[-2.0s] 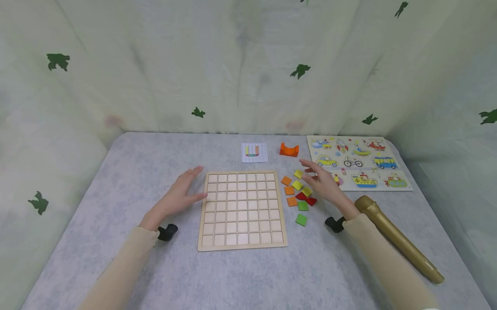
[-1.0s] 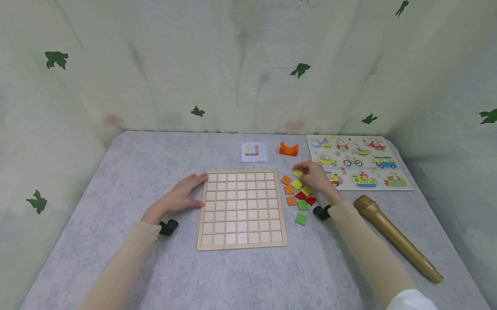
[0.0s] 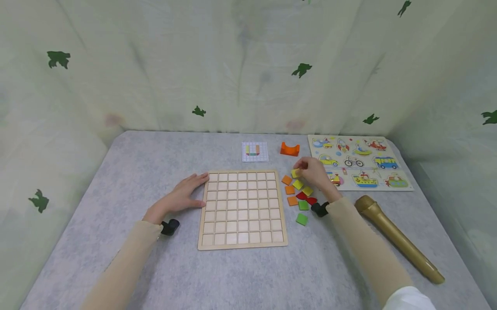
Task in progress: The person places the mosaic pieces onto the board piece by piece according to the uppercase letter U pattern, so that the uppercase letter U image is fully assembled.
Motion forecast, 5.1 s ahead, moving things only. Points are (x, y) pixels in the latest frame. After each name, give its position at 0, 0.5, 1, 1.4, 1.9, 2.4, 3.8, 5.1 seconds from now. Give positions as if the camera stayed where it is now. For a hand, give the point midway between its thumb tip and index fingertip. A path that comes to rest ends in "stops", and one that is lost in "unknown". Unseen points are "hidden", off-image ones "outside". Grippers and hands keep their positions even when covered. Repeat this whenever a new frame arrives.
yellow square tile: (296, 173) (258, 174) (232, 178) (223, 183) stops
right hand: (288, 170) (250, 171) (224, 176) (217, 180) (216, 182) (218, 182) (292, 180) (287, 178)

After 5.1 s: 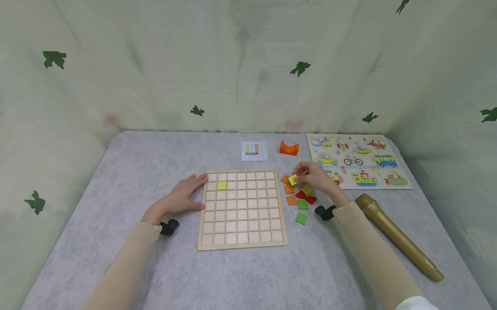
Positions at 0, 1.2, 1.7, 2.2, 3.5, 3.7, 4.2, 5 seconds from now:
yellow square tile: (293, 180) (232, 190) (222, 193) stops
right hand: (286, 177) (226, 187) (216, 190) (215, 192) (302, 181) (301, 184) (297, 189) (297, 185)

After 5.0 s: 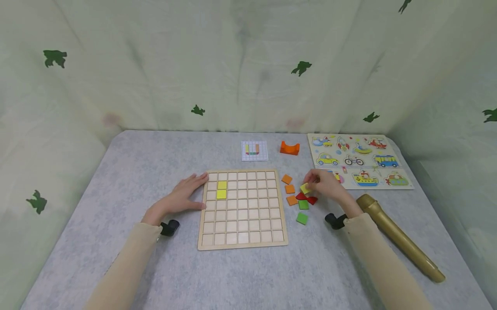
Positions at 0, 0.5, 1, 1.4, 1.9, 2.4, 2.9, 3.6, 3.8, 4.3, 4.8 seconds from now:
yellow square tile: (305, 189) (284, 188) (252, 194) (233, 201) (223, 204) stops
right hand: (298, 185) (277, 184) (245, 191) (226, 197) (216, 199) (216, 201) (213, 204) (225, 196) (248, 190) (290, 187) (293, 194)

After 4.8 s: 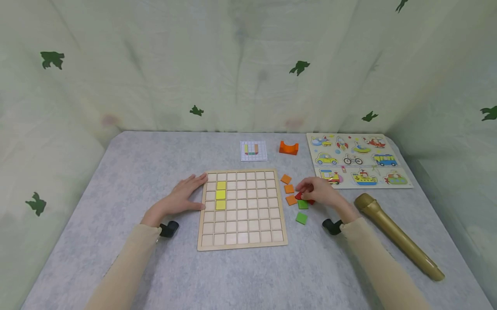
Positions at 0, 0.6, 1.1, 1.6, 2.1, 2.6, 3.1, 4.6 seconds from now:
red quarter-circle tile: (300, 196) (300, 197) (288, 192) (252, 200) (225, 211) (220, 214) stops
right hand: (292, 193) (293, 193) (279, 190) (246, 197) (219, 208) (215, 211) (215, 211) (214, 218)

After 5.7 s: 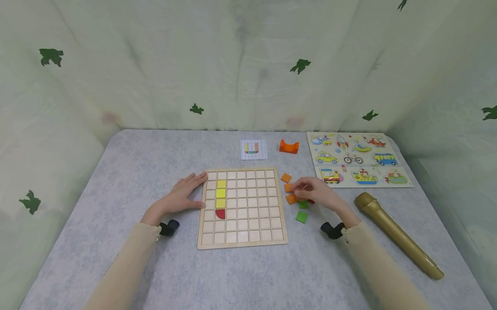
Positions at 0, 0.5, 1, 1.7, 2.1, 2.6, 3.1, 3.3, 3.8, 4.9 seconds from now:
green square tile: (303, 204) (303, 204) (303, 204) (284, 202) (257, 206) (235, 211) (231, 214) stops
right hand: (285, 192) (297, 200) (297, 203) (277, 198) (249, 202) (227, 207) (223, 209) (223, 211) (241, 204) (297, 209)

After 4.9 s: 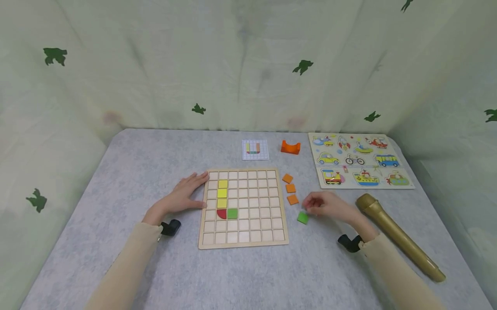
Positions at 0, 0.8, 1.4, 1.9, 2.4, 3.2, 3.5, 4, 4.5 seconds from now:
green square tile: (303, 218) (304, 219) (290, 210) (261, 209) (244, 211) stops
right hand: (298, 209) (296, 217) (281, 206) (252, 205) (235, 207) (240, 207) (256, 201) (296, 196) (306, 200)

